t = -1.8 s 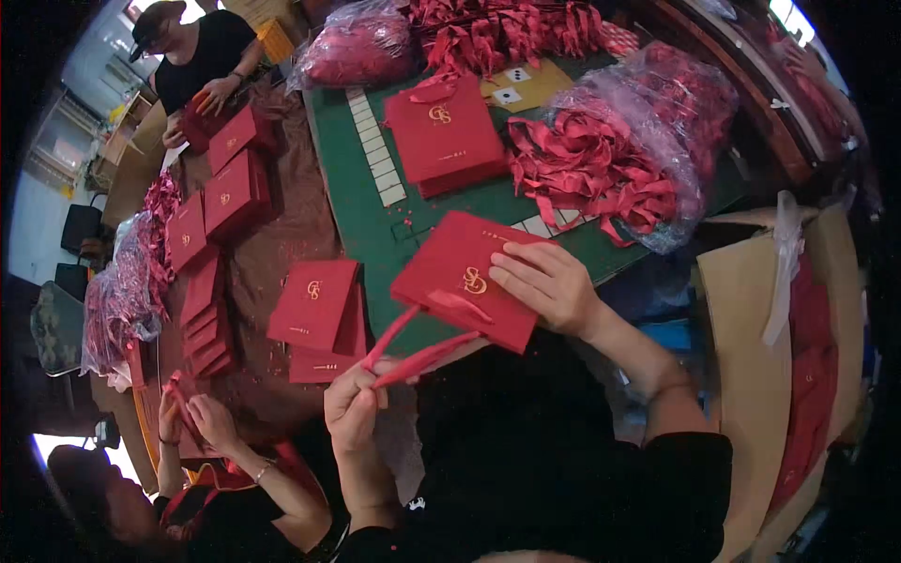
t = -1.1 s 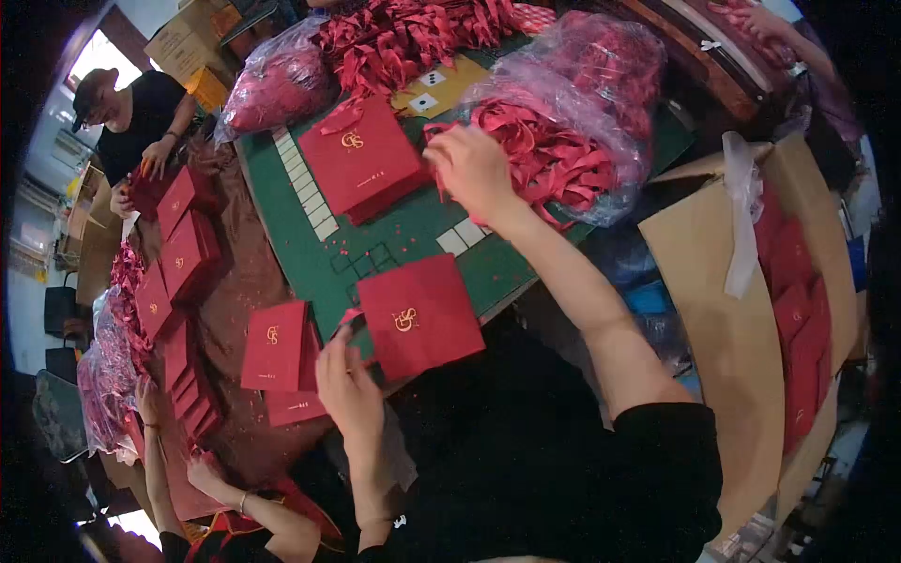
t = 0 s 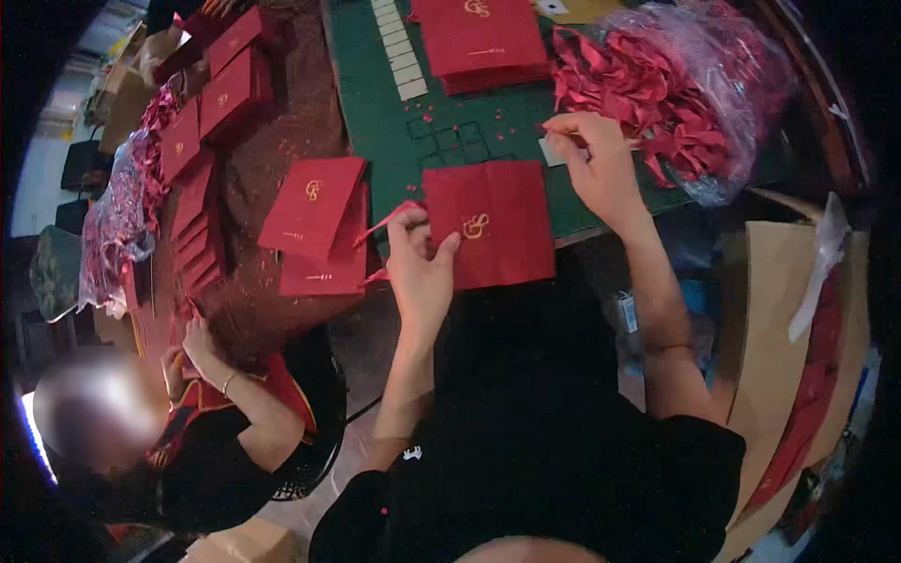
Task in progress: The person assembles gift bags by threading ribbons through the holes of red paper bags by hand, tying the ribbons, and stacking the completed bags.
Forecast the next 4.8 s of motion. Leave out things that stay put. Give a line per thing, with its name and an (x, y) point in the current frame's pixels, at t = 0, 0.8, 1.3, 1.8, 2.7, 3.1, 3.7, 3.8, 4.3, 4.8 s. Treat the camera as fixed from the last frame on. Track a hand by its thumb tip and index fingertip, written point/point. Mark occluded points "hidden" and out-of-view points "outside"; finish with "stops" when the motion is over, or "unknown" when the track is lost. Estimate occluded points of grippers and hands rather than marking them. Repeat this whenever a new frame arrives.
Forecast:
red paper gift bag: (489, 225) (476, 221) (479, 221) (481, 221) (513, 231) (520, 224) (521, 223) (521, 223) (515, 213) (508, 200)
red satin ribbon: (591, 134) (531, 149) (517, 149) (498, 161) (523, 142) (445, 205) (426, 211) (424, 211) (479, 202) (517, 250)
left hand: (457, 233)/(425, 214) (438, 222)/(425, 203) (441, 223)/(423, 199) (442, 224)/(421, 194) (459, 225)/(459, 206) (416, 222)/(418, 217) (371, 234)/(371, 224) (373, 234)/(374, 217) (482, 250)/(444, 203) (473, 241)/(435, 191)
right hand: (555, 133)/(560, 129) (445, 213)/(454, 203) (446, 206)/(447, 201) (438, 200)/(445, 198) (479, 196)/(489, 190) (474, 206)/(483, 194) (476, 210)/(483, 194) (474, 208)/(481, 193) (483, 217)/(479, 192) (568, 321)/(562, 316)

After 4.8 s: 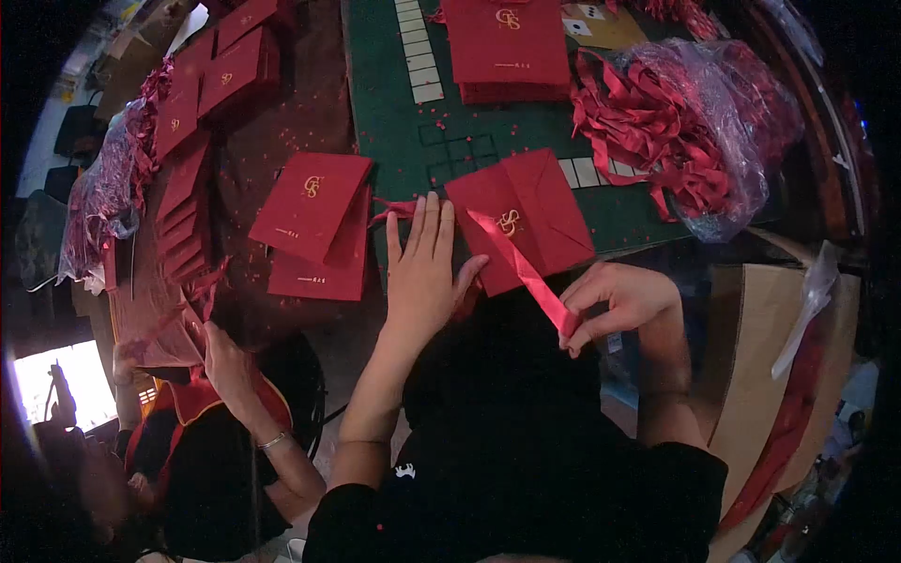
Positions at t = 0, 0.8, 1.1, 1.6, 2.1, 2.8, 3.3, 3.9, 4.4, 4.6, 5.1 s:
red paper gift bag: (518, 221) (517, 225) (516, 223) (515, 223) (493, 249) (509, 28) (506, 41) (513, 45) stops
red paper gift bag: (310, 205) (310, 205) (310, 205) (310, 205) (310, 205) (310, 205) (309, 202) (338, 217) (420, 219) (489, 263) (495, 256)
red satin ribbon: (528, 274) (535, 207) (529, 205) (521, 207) (510, 214) outside outside outside outside outside hidden
left hand: (479, 259)/(446, 204) (474, 280)/(474, 258) (477, 279)/(475, 263) (477, 279)/(484, 263) (445, 300)/(454, 291) (359, 257)/(354, 236) (358, 230)/(332, 201) (366, 248)/(345, 219) (477, 278)/(475, 257) (487, 227)/(479, 179) (492, 226)/(477, 179)
right hand: (573, 350)/(566, 344) (511, 266)/(512, 255) (503, 263)/(507, 260) (497, 267)/(502, 262) (539, 286)/(525, 258) (539, 9)/(568, 11) (468, 10)/outside (458, 4)/outside (465, 202)/(458, 168) (499, 205)/(488, 172) (659, 98)/(668, 98)

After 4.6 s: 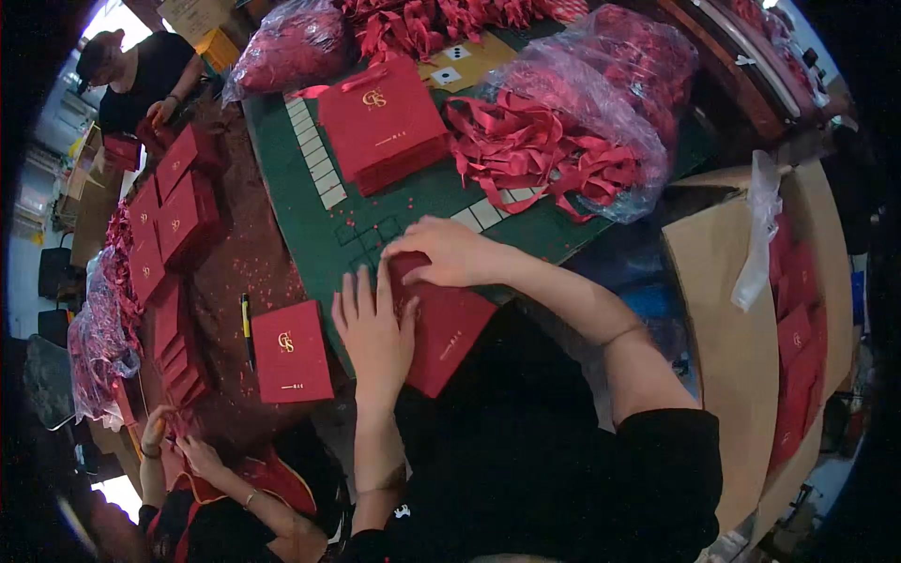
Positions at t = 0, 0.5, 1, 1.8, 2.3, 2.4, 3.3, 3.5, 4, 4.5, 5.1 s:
red paper gift bag: (432, 324) (436, 316) (431, 315) (419, 311) (418, 311) (417, 312) (446, 292) (444, 293) (440, 294) (439, 279) (430, 283)
red satin ribbon: hidden hidden hidden (403, 251) (408, 250) (409, 252) (426, 214) (424, 212) (429, 215) (458, 335) (434, 265)
left hand: (406, 299)/(382, 263) (414, 295)/(384, 262) (386, 297)/(370, 291) (366, 309)/(354, 296) (367, 310)/(352, 291) (367, 311)/(353, 291) (375, 294)/(374, 278) (369, 299)/(367, 290) (410, 321)/(377, 288) (417, 318)/(379, 288) (406, 339)/(400, 325)
right hand: (409, 276)/(392, 252) (526, 112)/(537, 106) (565, 2)/outside (367, 300)/(373, 290) (372, 307)/(377, 298) (370, 304)/(374, 297) (392, 279)/(393, 276) (398, 284)/(399, 277) (397, 288)/(402, 276) (510, 382)/(505, 382) (427, 314)/(424, 311)

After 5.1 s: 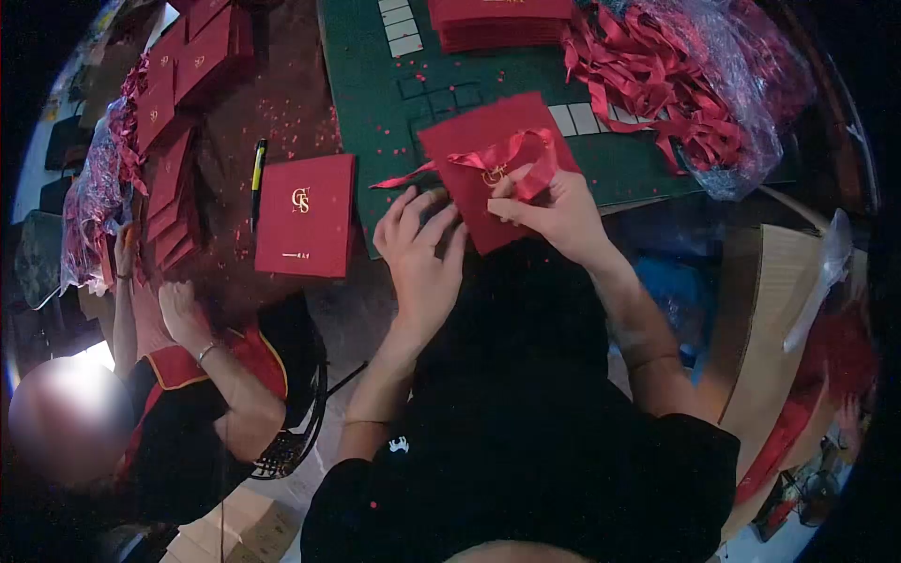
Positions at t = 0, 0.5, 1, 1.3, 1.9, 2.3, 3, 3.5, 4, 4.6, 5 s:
red paper gift bag: (500, 172) (503, 172) (503, 171) (502, 171) (496, 175) (496, 174) (494, 201) (495, 184) stops
red satin ribbon: (524, 151) (524, 153) (522, 154) (512, 157) (493, 188) (421, 205) (399, 214) (413, 223) (424, 229) hidden hidden
left hand: (456, 228)/(454, 209) (461, 232)/(459, 210) (464, 236)/(467, 216) (473, 237)/(473, 222) (419, 241)/(413, 234) (370, 253)/(370, 243) (346, 258)/(349, 245) (420, 205)/(429, 168) (408, 190)/(407, 182) (422, 200)/(416, 170) (422, 195)/(414, 189)
right hand: (497, 206)/(493, 201) (494, 214)/(498, 203) (496, 217)/(506, 215) (494, 224)/(503, 220) (497, 160)/(509, 190) (503, 151)/(505, 184) (491, 130)/(504, 97) (618, 72)/(627, 67) (632, 53)/(632, 48) (633, 67)/(633, 67) (596, 81)/(575, 67)

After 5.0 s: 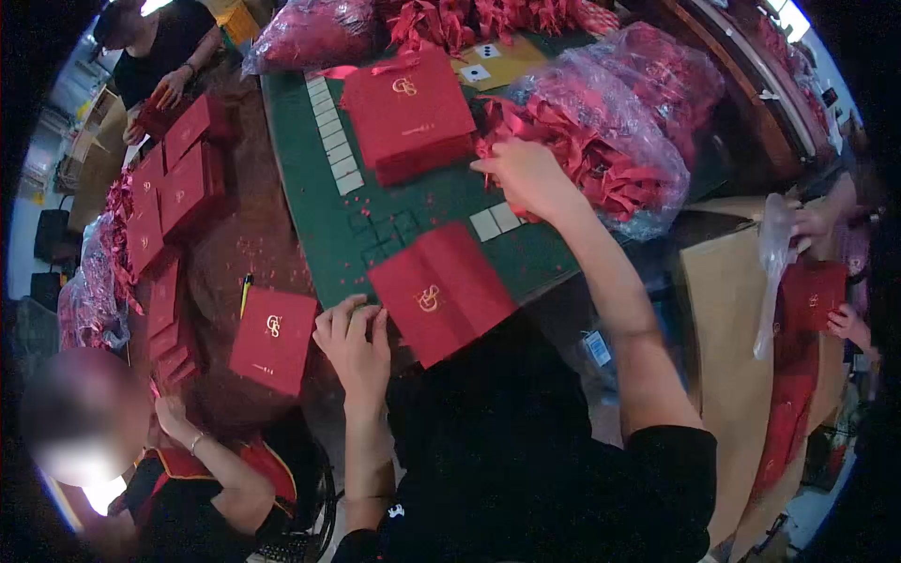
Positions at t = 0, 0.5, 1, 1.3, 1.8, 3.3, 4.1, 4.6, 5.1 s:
red satin ribbon: hidden (567, 55) (489, 302) (505, 296) (512, 298) (514, 292) (511, 303) (506, 302) (493, 302)
left hand: (382, 315)/(373, 311) (382, 318)/(371, 301) (385, 314)/(374, 296) stops
right hand: (507, 180)/(487, 173) (581, 45)/(579, 23) (421, 247)/(419, 249) (405, 284)/(408, 280) (403, 291)/(417, 288) (393, 291)/(408, 290) (394, 292)/(402, 292) (394, 292)/(406, 294) (398, 303)/(414, 296)

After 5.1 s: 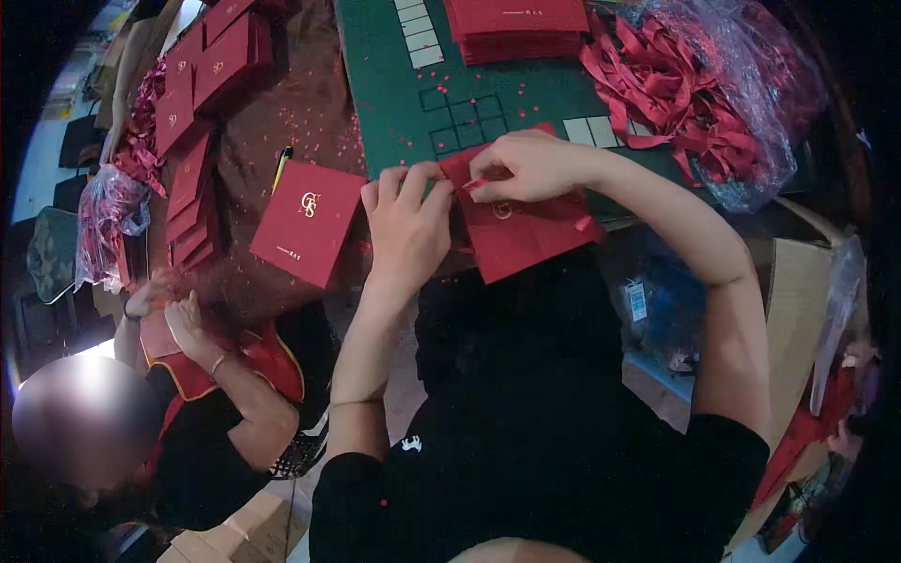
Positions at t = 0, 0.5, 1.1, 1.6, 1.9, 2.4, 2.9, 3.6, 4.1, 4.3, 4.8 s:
red paper gift bag: (518, 205) (515, 206) (511, 203) (512, 205) (511, 202) (508, 185) (506, 187) (505, 186) (509, 186) (507, 188) (434, 241)
red satin ribbon: hidden (424, 236) (382, 237) (382, 237) (382, 237) (382, 237) (382, 237) hidden hidden hidden hidden
red satin ribbon: (580, 222) (435, 200) (419, 198) (464, 191) (485, 186) (533, 236) (507, 165) (500, 171) (485, 182) (488, 181) (425, 196)
left hand: (441, 199)/(447, 188) (369, 220)/(368, 209) (496, 251)/(470, 194) (494, 248)/(430, 194) (491, 248)/(437, 197) (486, 234)/(435, 183) (463, 247)/(462, 224) (463, 244)/(471, 237) (468, 250)/(470, 244) (464, 248)/(467, 244) (410, 295)/(393, 299)
right hand: (470, 197)/(487, 193) (468, 199)/(493, 197) (478, 191)/(493, 194) (477, 201)/(492, 190) (502, 206)/(498, 185) (597, 304)/(574, 318) (497, 221)/(497, 215) (483, 234)/(491, 226) (480, 243)/(491, 234) (482, 246)/(487, 231) (514, 292)/(491, 268)

